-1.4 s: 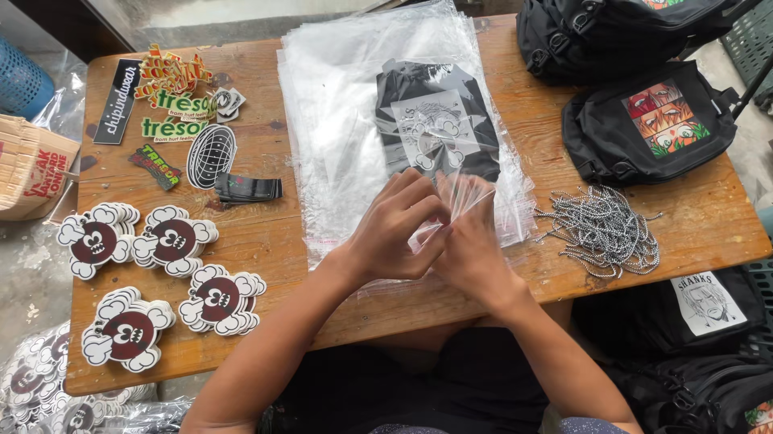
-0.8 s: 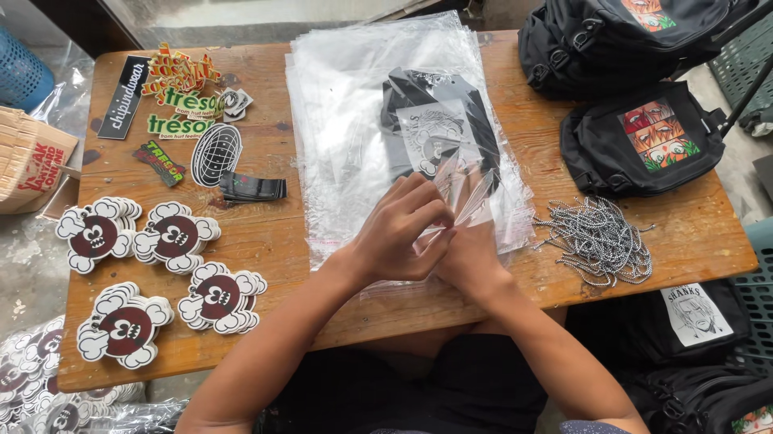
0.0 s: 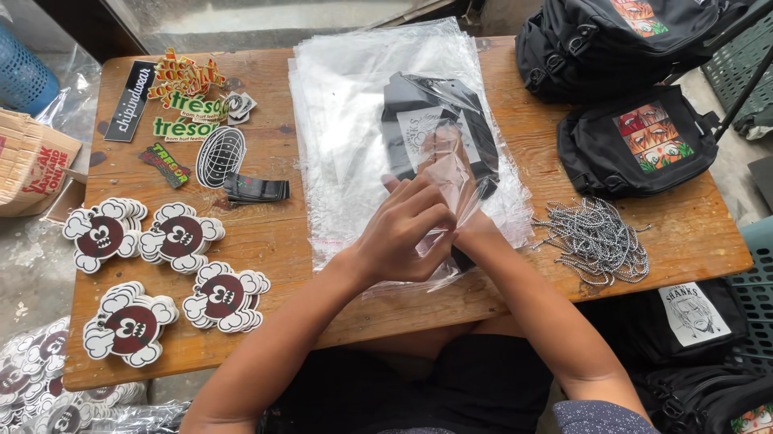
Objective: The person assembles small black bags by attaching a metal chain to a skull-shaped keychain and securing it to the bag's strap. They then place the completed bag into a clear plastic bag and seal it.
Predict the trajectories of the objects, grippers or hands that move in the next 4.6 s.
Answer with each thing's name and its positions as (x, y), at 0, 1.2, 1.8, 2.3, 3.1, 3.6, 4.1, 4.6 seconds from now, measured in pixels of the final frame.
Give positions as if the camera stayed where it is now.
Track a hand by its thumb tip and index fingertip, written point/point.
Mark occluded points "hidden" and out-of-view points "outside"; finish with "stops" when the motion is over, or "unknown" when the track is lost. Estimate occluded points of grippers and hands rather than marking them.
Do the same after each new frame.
black pouch with white print: (440, 141) (439, 142) (447, 155) stops
clear plastic bag: (408, 154) (410, 155) (415, 158) (432, 168) (427, 174) (429, 174) (425, 170) (424, 149)
left hand: (454, 229)/(449, 231) (455, 229)/(450, 231) (454, 235)/(450, 234) (435, 282)/(443, 260) (353, 299)/(357, 281) (352, 300)/(355, 281) (340, 301)/(388, 265) (356, 262)/(385, 241)
right hand: (409, 174)/(416, 138) (414, 166)/(408, 125) (461, 268)/(496, 220) (532, 276)/(551, 279) (538, 274)/(539, 267) (549, 274)/(543, 265) (533, 262)/(509, 244) (544, 240)/(509, 223)

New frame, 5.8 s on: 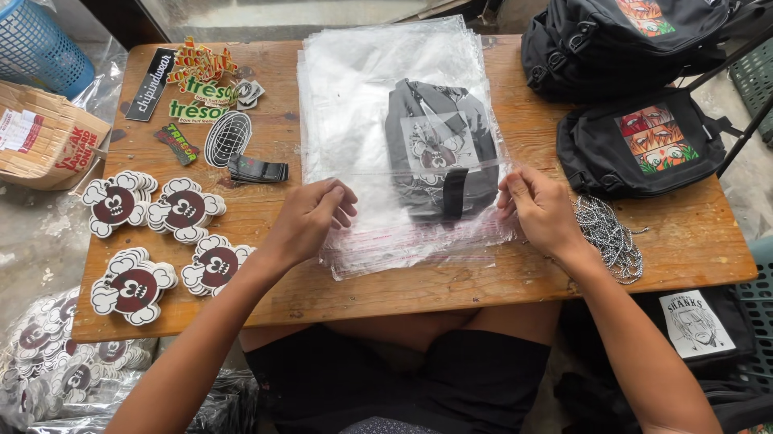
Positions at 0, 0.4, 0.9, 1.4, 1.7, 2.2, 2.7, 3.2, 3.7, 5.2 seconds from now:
black pouch with white print: (441, 149) (441, 149) (441, 149) (441, 149) (444, 146) (442, 144) (507, 119) (449, 287) outside outside
clear plastic bag: (406, 135) (407, 135) (408, 136) (410, 134) (410, 132) (414, 132) (461, 103) (461, 281) outside outside
left hand: (340, 192)/(357, 208) (336, 181)/(343, 191) (338, 175)/(335, 187) (335, 174)/(329, 183) (399, 232)/(431, 181) (406, 214)/(428, 171) (375, 143)/(362, 87) (345, 294)/(333, 240) outside outside
right hand: (510, 172)/(499, 196) (509, 171)/(507, 190) (501, 169)/(509, 182) (499, 171)/(508, 184) (500, 169)/(509, 183) (465, 211)/(464, 180) (522, 154)/(535, 136) (529, 316)/(515, 271) outside/(295, 408) outside

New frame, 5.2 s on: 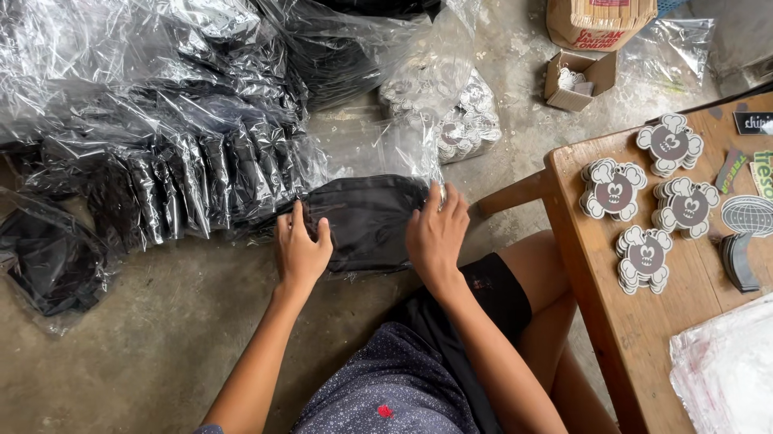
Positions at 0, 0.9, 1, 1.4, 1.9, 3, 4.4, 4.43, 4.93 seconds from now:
black pouch with white print: (365, 223) (385, 220) (386, 221) (422, 224) hidden hidden hidden hidden hidden
clear plastic bag: (365, 203) (390, 197) (397, 197) (470, 201) hidden hidden hidden hidden hidden
left hand: (324, 223)/(300, 202) (366, 226)/(354, 192) (365, 228)/(355, 194) (402, 225)/(391, 192) outside outside outside outside outside
right hand: (419, 215)/(439, 186) (412, 203)/(433, 172) (416, 206)/(437, 173) (490, 256)/(515, 217) outside outside outside outside outside

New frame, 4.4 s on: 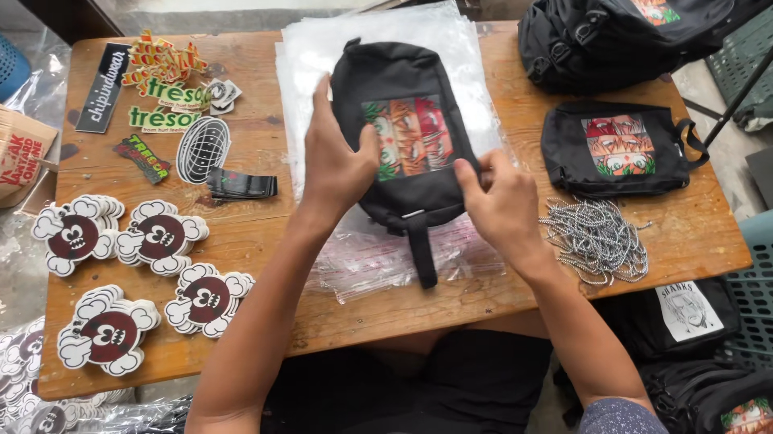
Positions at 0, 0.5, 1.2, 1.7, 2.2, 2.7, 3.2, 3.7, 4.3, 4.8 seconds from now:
black pouch with colorful anime print: (402, 136) (396, 162) (393, 161) stops
skull-shaped tag: (208, 298) (208, 298) (208, 298) (208, 298) (208, 298) (217, 296) (231, 247) (425, 138) (412, 155) (419, 166)
thin metal chain: hidden hidden (573, 196) (468, 182) (361, 214) (276, 240) (367, 207) (456, 176) (446, 140) (445, 147)
left hand: (372, 126)/(338, 73) (440, 198)/(448, 170) (440, 196)/(447, 171) (474, 204)/(483, 164) (429, 180)/(424, 189) (435, 184)/(434, 183) (430, 179)/(432, 179) (418, 182)/(424, 159) (419, 151)/(429, 135) (431, 162)/(443, 148)
right hand: (465, 160)/(478, 170) (581, 174)/(582, 176) (578, 194)/(579, 195) (471, 188)/(474, 180) unknown

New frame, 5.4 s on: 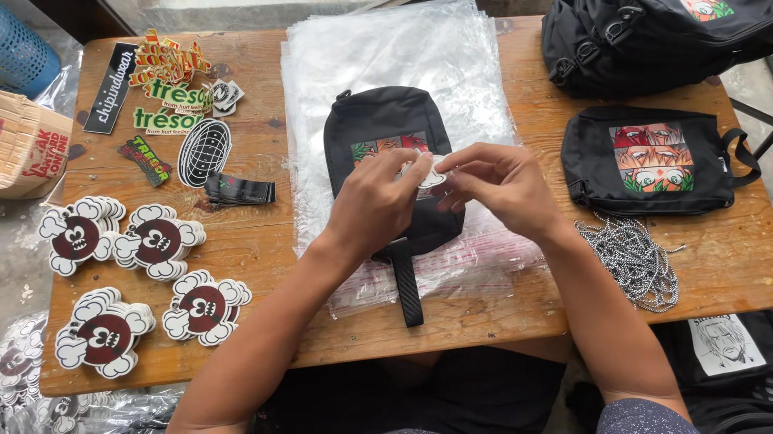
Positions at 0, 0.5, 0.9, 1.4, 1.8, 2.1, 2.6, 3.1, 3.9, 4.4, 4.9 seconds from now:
black pouch with colorful anime print: (391, 166) (391, 166) (392, 167) (390, 162) (389, 118) stops
skull-shaped tag: (423, 176) (431, 168) (428, 185) (423, 192) (427, 152) (427, 153) (426, 155) stops
thin metal chain: (437, 178) (466, 155) (460, 176) (432, 206) (431, 191) (425, 186) (418, 189) (426, 186) (441, 174) (434, 175) (426, 172)
left hand: (411, 174)/(430, 157) (412, 175)/(429, 158) (402, 202)/(414, 176) (385, 256)/(407, 237) (396, 188)/(388, 174) (415, 192)/(411, 196) (396, 194)/(397, 202) (407, 167)/(407, 174) (420, 171)/(421, 166) (424, 172)/(427, 169) (427, 169)/(427, 167)
right hand: (447, 176)/(436, 165) (479, 134)/(474, 132) (467, 156)/(461, 154) (433, 206)/(430, 206) (434, 193)/(433, 192) (428, 197)/(428, 199) (439, 187)/(422, 186) (453, 193)/(434, 174) (460, 161)/(462, 148) (441, 161)/(443, 152) (428, 176)/(429, 163)

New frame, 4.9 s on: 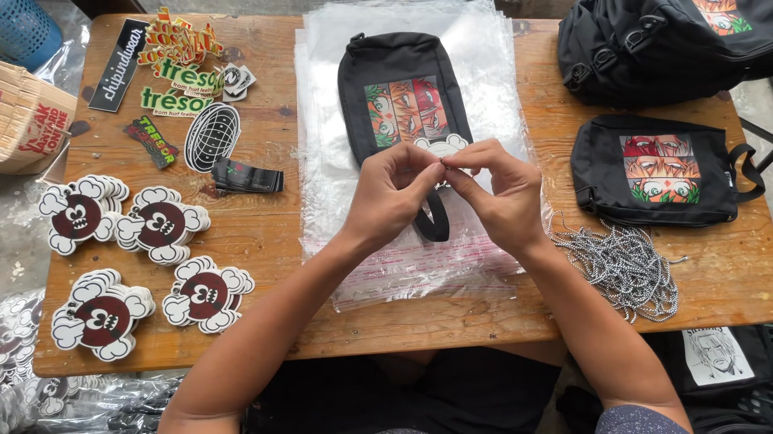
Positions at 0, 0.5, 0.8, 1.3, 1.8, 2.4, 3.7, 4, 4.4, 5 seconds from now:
skull-shaped tag: (443, 157) (445, 172) (445, 173) (446, 172) (448, 172) (446, 169) stops
thin metal chain: (442, 169) (446, 185) (438, 186) (442, 182) (444, 184) (447, 180) (453, 179) (448, 177) stops
left hand: (443, 165)/(442, 164) (445, 170)/(447, 167) (436, 170)/(446, 163) (441, 174)/(451, 173) (435, 174)/(436, 176) (445, 172)/(449, 174) (448, 181)/(457, 180) (445, 173)/(455, 168) (438, 178)/(443, 179) (441, 177)/(444, 181)
right hand: (444, 172)/(447, 160) (454, 172)/(450, 167) (451, 175)/(451, 179) (451, 172)/(450, 177) (453, 175)/(456, 178) (453, 181)/(451, 184) (459, 170)/(460, 186) (453, 171)/(454, 162) (449, 174)/(449, 176) (450, 176)/(446, 177)

